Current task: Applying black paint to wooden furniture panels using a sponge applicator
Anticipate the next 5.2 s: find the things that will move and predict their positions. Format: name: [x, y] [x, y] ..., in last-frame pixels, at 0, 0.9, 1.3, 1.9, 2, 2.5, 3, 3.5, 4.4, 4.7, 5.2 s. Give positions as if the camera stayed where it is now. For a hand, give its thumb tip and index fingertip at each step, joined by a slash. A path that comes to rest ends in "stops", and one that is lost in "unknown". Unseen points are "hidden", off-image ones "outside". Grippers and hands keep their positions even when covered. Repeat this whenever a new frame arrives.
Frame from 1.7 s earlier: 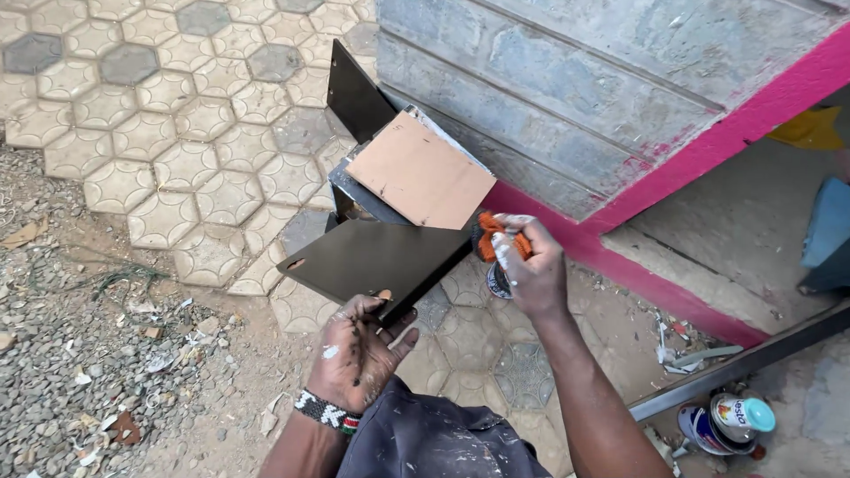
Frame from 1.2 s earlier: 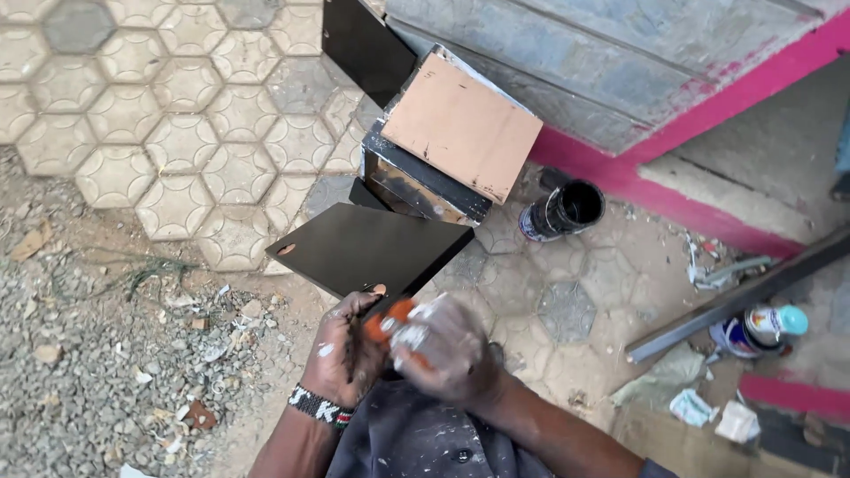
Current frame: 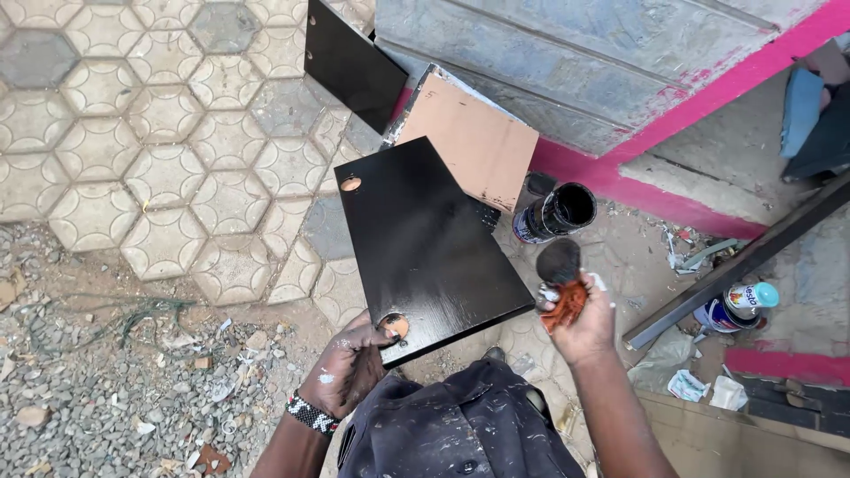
narrow black wooden panel: [428, 250] [482, 258] [472, 270] [489, 275] [502, 255] [468, 251] [427, 275] [430, 287] [376, 269] [342, 246] [330, 166]
black and orange sponge applicator: [562, 279] [553, 221] [546, 241] [567, 272] [569, 259] [643, 244] [495, 371] [569, 269] [561, 265] [524, 215] [394, 108]
left hand: [391, 337]/[397, 317] [431, 376]/[454, 346] [365, 231]/[398, 225] [448, 199]/[443, 202] [456, 217]/[445, 218] [462, 296]/[472, 276] [449, 323]/[466, 305] [451, 347]/[466, 325] [348, 276]/[344, 275] [283, 219]/[275, 222] [256, 138]/[253, 143]
right hand: [580, 272]/[563, 266] [540, 240]/[535, 231] [541, 240]/[539, 236] [555, 249]/[564, 270] [569, 238]/[576, 265] [655, 237]/[655, 217] [504, 401]/[501, 379] [569, 262]/[562, 260] [566, 281]/[556, 253] [516, 232]/[512, 222] [390, 114]/[402, 118]

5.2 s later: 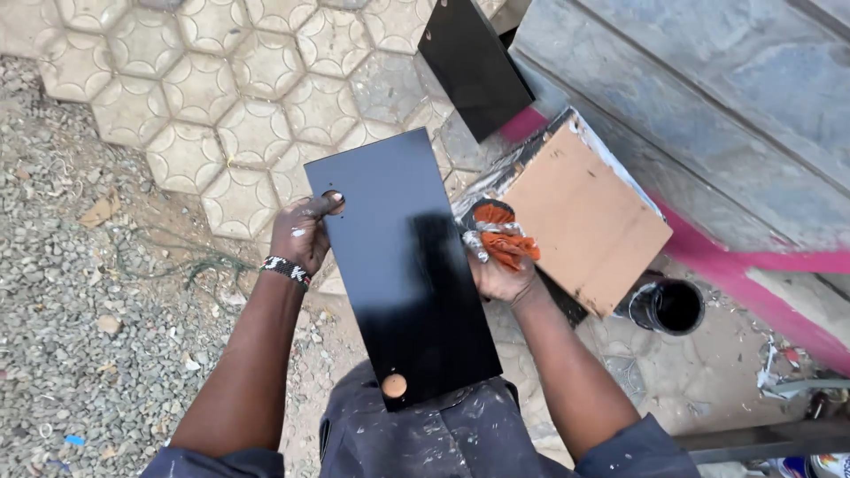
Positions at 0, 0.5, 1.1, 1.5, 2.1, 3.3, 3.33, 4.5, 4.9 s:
narrow black wooden panel: [405, 266] [396, 162] [394, 153] [412, 179] [452, 168] [449, 182] [449, 182] [453, 173] [453, 173]
black and orange sponge applicator: [499, 232] [476, 148] [456, 188] [435, 223] [451, 204] [468, 204] [468, 204] [429, 165] [409, 41]
left hand: [336, 197]/[332, 199] [352, 101]/[356, 117] [379, 111]/[384, 138] [411, 139]/[406, 165] [455, 152]/[451, 168] [434, 178]/[433, 178] [434, 177]/[433, 177] [384, 152]/[380, 165] [365, 88]/[367, 94]
right hand: [492, 238]/[505, 249] [471, 149]/[466, 141] [450, 185]/[449, 181] [435, 220]/[433, 219] [447, 199]/[450, 201] [466, 197]/[471, 199] [466, 197]/[471, 201] [432, 164]/[421, 156] [411, 34]/[402, 36]

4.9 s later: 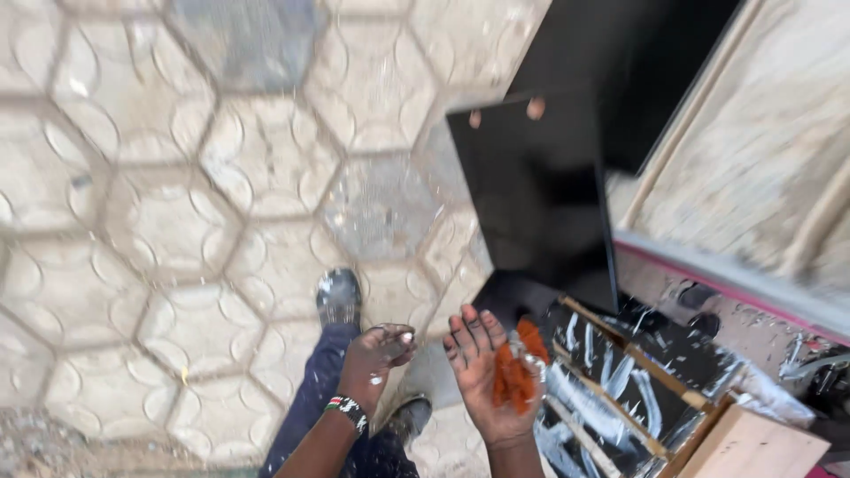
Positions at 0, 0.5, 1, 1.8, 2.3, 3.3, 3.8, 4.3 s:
wide black wooden panel: [637, 60] [637, 60] [637, 60] [626, 36] [637, 7] [595, 51] [621, 18] outside
black and orange sponge applicator: [521, 365] [599, 253] [638, 111] [679, 38] [671, 2] [592, 208] [606, 192] [618, 118]
left hand: [409, 338]/[406, 330] [445, 153]/[455, 157] outside outside outside outside outside unknown
right hand: [523, 352]/[485, 314] [600, 223]/[596, 217] [641, 81]/[630, 107] [682, 29]/[709, 49] outside/[699, 11] [599, 203]/[591, 195] [611, 187]/[600, 179] [626, 113]/[619, 112]

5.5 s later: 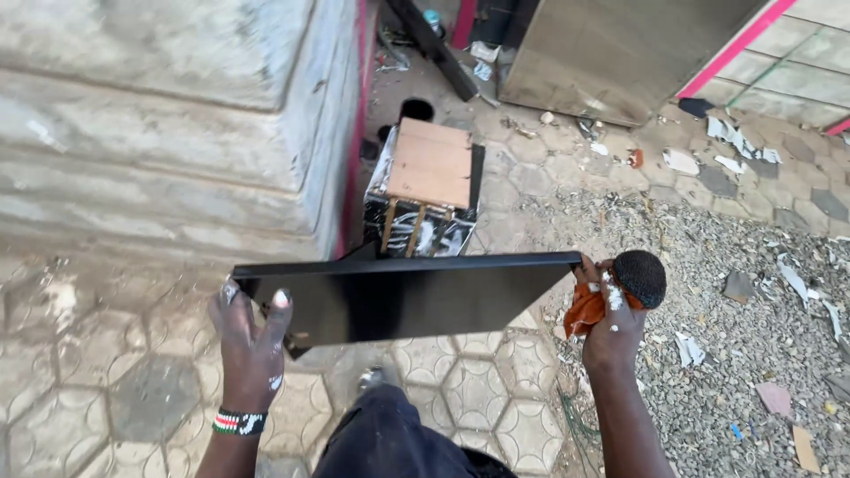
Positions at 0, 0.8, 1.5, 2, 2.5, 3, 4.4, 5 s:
wide black wooden panel: [405, 295] [541, 144] [487, 113] [470, 97] [458, 112] [462, 105] [464, 94] [463, 103]
black and orange sponge applicator: [622, 288] [677, 153] [528, 57] [463, 33] [460, 30] [451, 53] [458, 113] [496, 75]
left hand: [282, 296]/[262, 276] [474, 155]/[450, 144] [501, 132]/[457, 152] [500, 123]/[484, 151] [474, 168]/[485, 170] [472, 162]/[488, 161] [488, 157]/[469, 162] [489, 157]/[464, 158]
right hand: [608, 280]/[605, 269] [666, 146]/[661, 144] [520, 55]/[521, 53] [452, 36]/[453, 36] [464, 38]/[456, 30] [450, 50]/[446, 52] [460, 111]/[452, 114] [504, 75]/[481, 76]

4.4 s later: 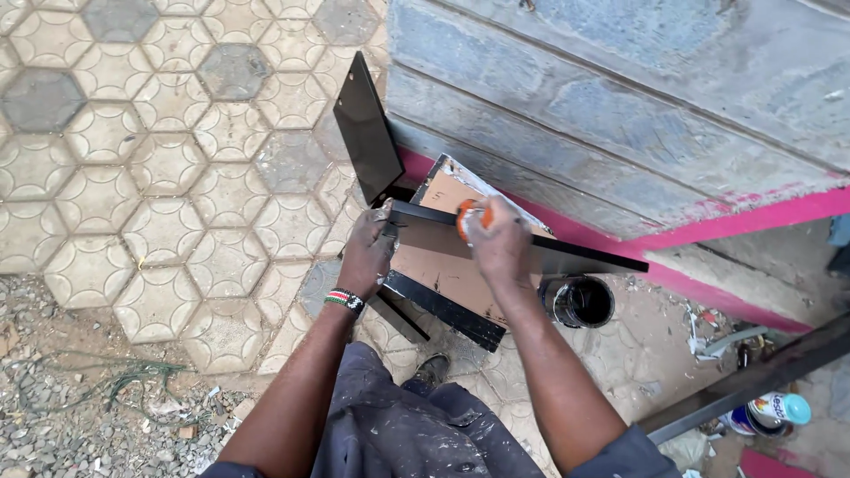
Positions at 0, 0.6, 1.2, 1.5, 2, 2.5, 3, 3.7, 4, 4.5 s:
wide black wooden panel: [515, 247] [499, 241] [481, 232] [479, 236] [476, 237] [478, 242] [480, 265] [460, 305] [475, 312] [469, 283]
black and orange sponge applicator: [475, 218] [522, 284] [551, 339] [498, 298] [487, 286] [569, 324] [646, 289] [586, 325] [605, 326] [592, 242]
left hand: [390, 241]/[398, 220] [394, 249]/[401, 208] [393, 231]/[392, 194] [375, 205]/[383, 219] [376, 209]/[381, 231] [373, 202]/[382, 212] [360, 219]/[370, 230] [389, 270]/[375, 278] [399, 285]/[378, 317] [418, 329]/[420, 339]
right hand: [476, 217]/[477, 209] [518, 295]/[527, 258] [555, 350]/[546, 328] [511, 310]/[500, 305] [491, 301]/[485, 292] [554, 314]/[552, 323] [640, 270]/[605, 279] [575, 304]/[574, 322] [587, 308]/[589, 323] [574, 233]/[576, 245]

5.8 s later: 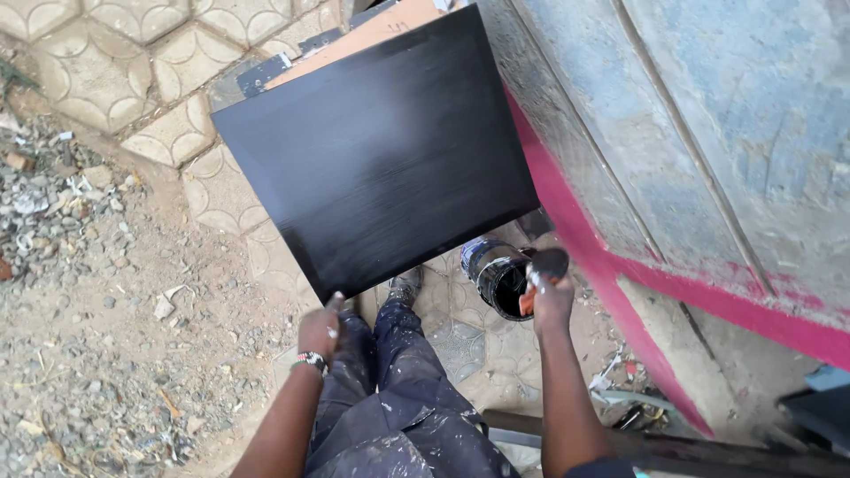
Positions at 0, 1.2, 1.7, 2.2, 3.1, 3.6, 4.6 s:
black and orange sponge applicator: [543, 275] [515, 277] [512, 276] [511, 294] [514, 296] [535, 294] [362, 277]
left hand: [340, 311]/[340, 305] [480, 319]/[482, 316] [473, 304]/[477, 302] [490, 303]/[486, 296] [492, 297]/[491, 284] [490, 295]/[493, 290] [393, 154]/[385, 184]
right hand: [533, 272]/[538, 268] [516, 274]/[515, 273] [517, 269]/[518, 273] [518, 285]/[516, 289] [518, 286]/[519, 291] [543, 288]/[534, 289] [375, 278]/[378, 289]

